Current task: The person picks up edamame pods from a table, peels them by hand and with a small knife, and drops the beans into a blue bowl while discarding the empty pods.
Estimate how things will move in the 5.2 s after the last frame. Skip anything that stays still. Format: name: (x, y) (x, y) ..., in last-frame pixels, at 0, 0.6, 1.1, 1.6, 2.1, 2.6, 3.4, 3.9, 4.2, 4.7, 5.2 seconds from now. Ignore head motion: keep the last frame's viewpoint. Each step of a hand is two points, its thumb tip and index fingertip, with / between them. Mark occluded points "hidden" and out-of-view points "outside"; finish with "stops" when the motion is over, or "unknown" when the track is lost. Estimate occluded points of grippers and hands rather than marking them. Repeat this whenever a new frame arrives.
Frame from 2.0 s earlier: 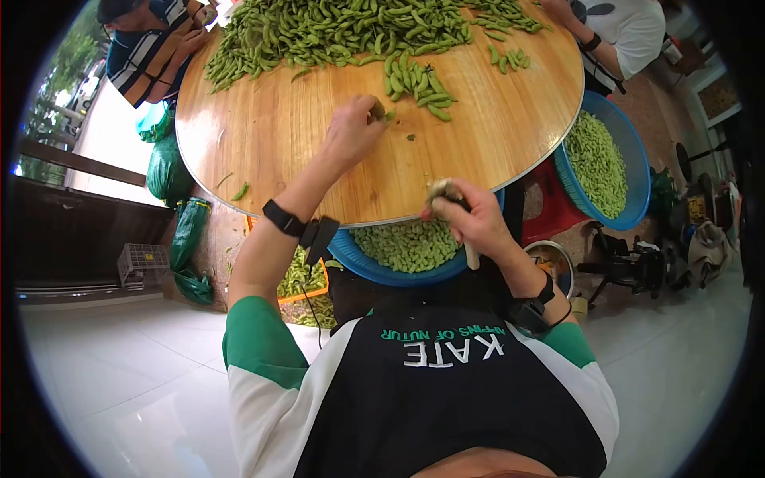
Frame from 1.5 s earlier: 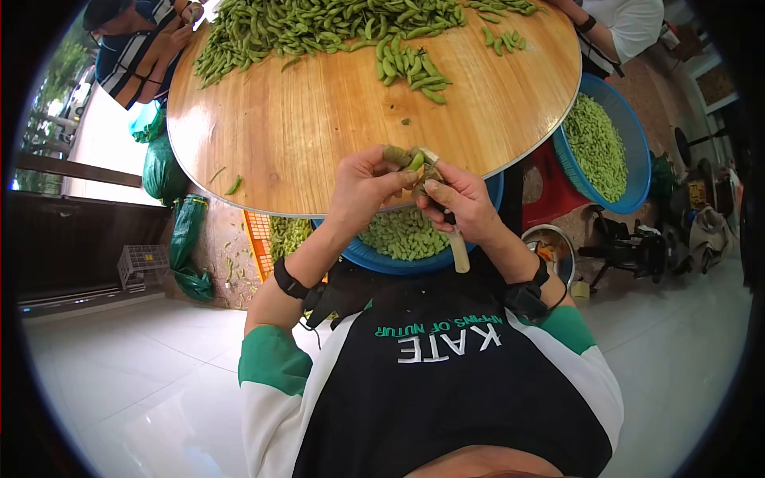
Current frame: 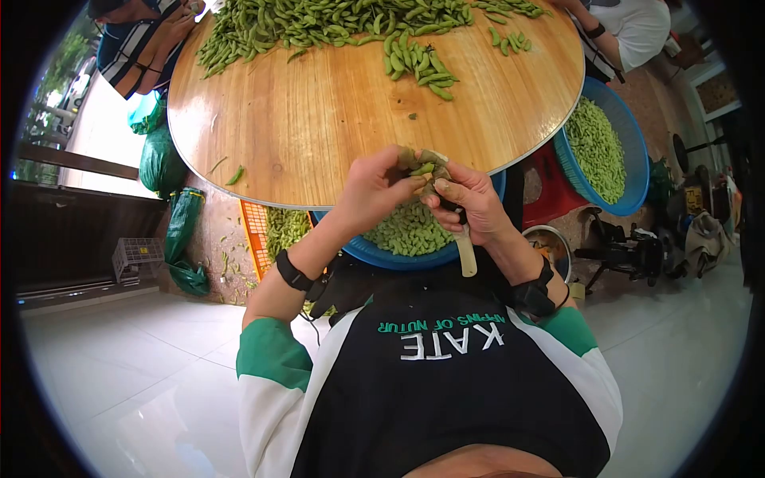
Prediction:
small knife with cream handle: (460, 227) (463, 224) (469, 223) (475, 223) (481, 204) (474, 210) (462, 222) (463, 225) (467, 231) (460, 237) (461, 229)
green edamame pod: (422, 170) (425, 172) (421, 177) (440, 177) hidden hidden hidden hidden hidden hidden hidden
left hand: (419, 172)/(421, 163) (414, 169)/(420, 174) (416, 178)/(428, 174) (419, 178)/(432, 170) (322, 186)/(312, 186) (420, 66)/(427, 64) (423, 167)/(420, 165) (415, 166)/(418, 166) (424, 167)/(424, 168) (420, 179)/(412, 174) (422, 179)/(421, 191)
right hand: (444, 182)/(422, 163) (444, 187)/(423, 163) (432, 199)/(425, 175) (453, 191)/(438, 168) (473, 156)/(454, 144) unknown

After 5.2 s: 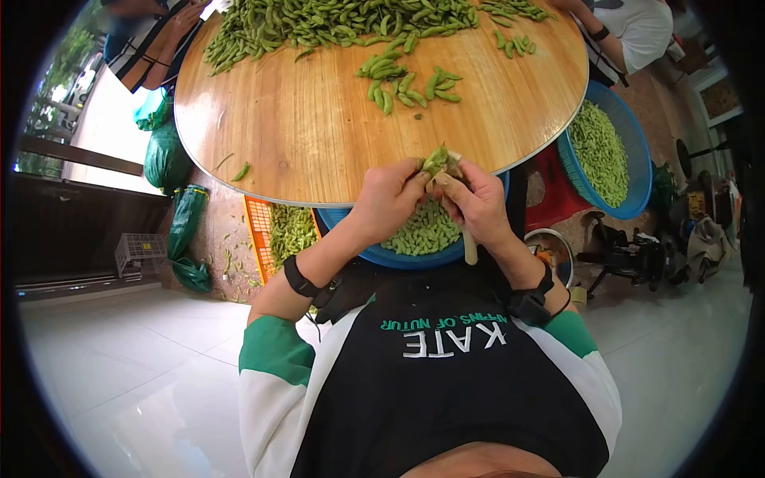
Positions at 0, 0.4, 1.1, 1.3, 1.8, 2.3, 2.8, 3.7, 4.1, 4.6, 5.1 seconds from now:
small knife with cream handle: (465, 227) (461, 194) (460, 204) (452, 210) (469, 212) (462, 216) (461, 224) (464, 238) (465, 227) (457, 198) (453, 212)
green edamame pod: (435, 161) (436, 182) (435, 204) (428, 206) hidden hidden hidden hidden hidden hidden hidden
green edamame pod: (387, 103) (387, 103) (387, 103) (387, 103) (403, 117) (420, 135) (431, 155) (435, 162) (437, 167) (435, 192) (436, 204)
left hand: (427, 177)/(425, 189) (430, 198)/(423, 200) (416, 219)/(421, 212) (413, 213)/(416, 211) (394, 106)/(378, 105) (415, 144)/(414, 140) (421, 164)/(423, 160) (426, 176)/(419, 169) (427, 178)/(427, 183) (429, 201)/(420, 203) (423, 205)/(425, 200)
right hand: (443, 183)/(434, 173) (446, 186)/(448, 161) (451, 200)/(451, 185) (439, 206)/(440, 191) (442, 205)/(434, 191) (452, 165)/(433, 144) (446, 180)/(424, 154) (454, 176)/(429, 157) (444, 184)/(432, 162) (445, 192)/(446, 177) (444, 207)/(448, 195)

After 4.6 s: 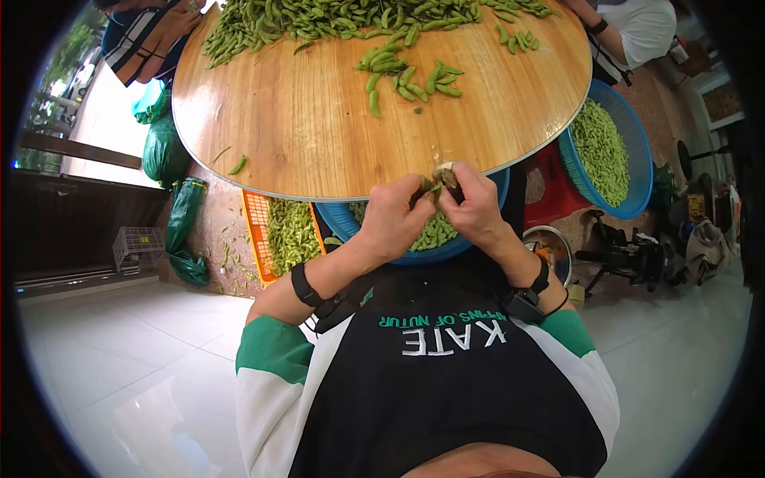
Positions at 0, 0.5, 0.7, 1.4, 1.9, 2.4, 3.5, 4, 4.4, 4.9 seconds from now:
small knife with cream handle: (457, 195) (452, 209) (472, 194) (457, 207) (462, 218) (461, 223) (466, 215) (452, 190) (452, 211) (475, 203)
green edamame pod: (374, 103) (374, 103) (374, 103) (374, 103) (424, 145) (430, 153) (439, 157) (434, 186) hidden hidden
left hand: (428, 198)/(419, 200) (421, 202)/(424, 196) (422, 206)/(429, 193) (375, 122)/(359, 119) (407, 157)/(407, 157) (416, 167)/(417, 166) (423, 171)/(422, 165) (423, 206)/(417, 203) (335, 205)/(328, 196) (359, 96)/(351, 91)
right hand: (444, 188)/(446, 173) (443, 204)/(447, 192) (457, 193)/(462, 180) (432, 206)/(441, 197) (446, 170)/(429, 152) (444, 178)/(422, 157) (442, 174)/(436, 157) (439, 185)/(439, 169) (444, 208)/(434, 192) (441, 190)/(442, 183)

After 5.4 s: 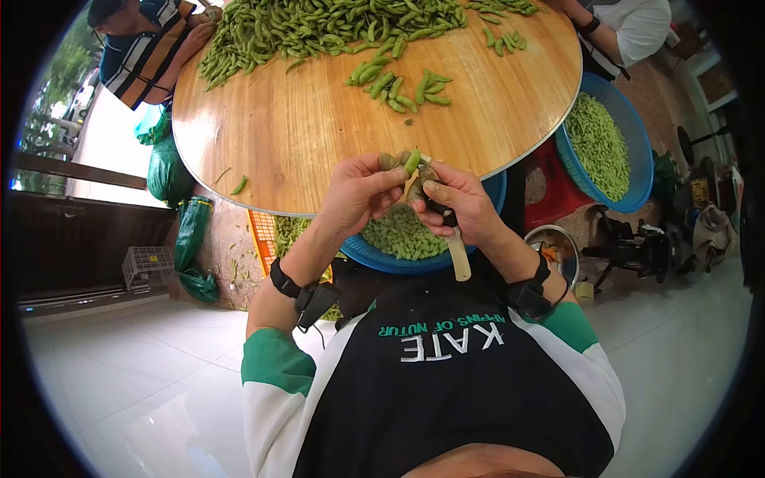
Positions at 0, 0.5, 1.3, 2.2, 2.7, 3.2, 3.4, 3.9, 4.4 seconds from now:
small knife with cream handle: (453, 233) (452, 234) (458, 233) (460, 193) (474, 194) (445, 215) (449, 218) (477, 210) (459, 228)
green edamame pod: (412, 161) (416, 166) (424, 160) (432, 194) (445, 204) hidden hidden hidden hidden
green edamame pod: (421, 91) (421, 91) (421, 91) (421, 91) (421, 91) (421, 91) (421, 91) (431, 109) (421, 153)
left hand: (400, 170)/(399, 176) (398, 169)/(402, 170) (412, 171)/(415, 176) (430, 208)/(431, 208) (423, 224)/(426, 217) (345, 209)/(346, 200) (403, 109)/(415, 95) (428, 126)/(424, 121) (411, 166)/(410, 166)
right hand: (431, 184)/(407, 169) (432, 186)/(413, 178) (445, 178)/(426, 170) (442, 187)/(441, 173) (455, 191)/(456, 180) (423, 220)/(423, 213) (427, 222)/(427, 212) (470, 162)/(454, 137) (443, 178)/(418, 161)

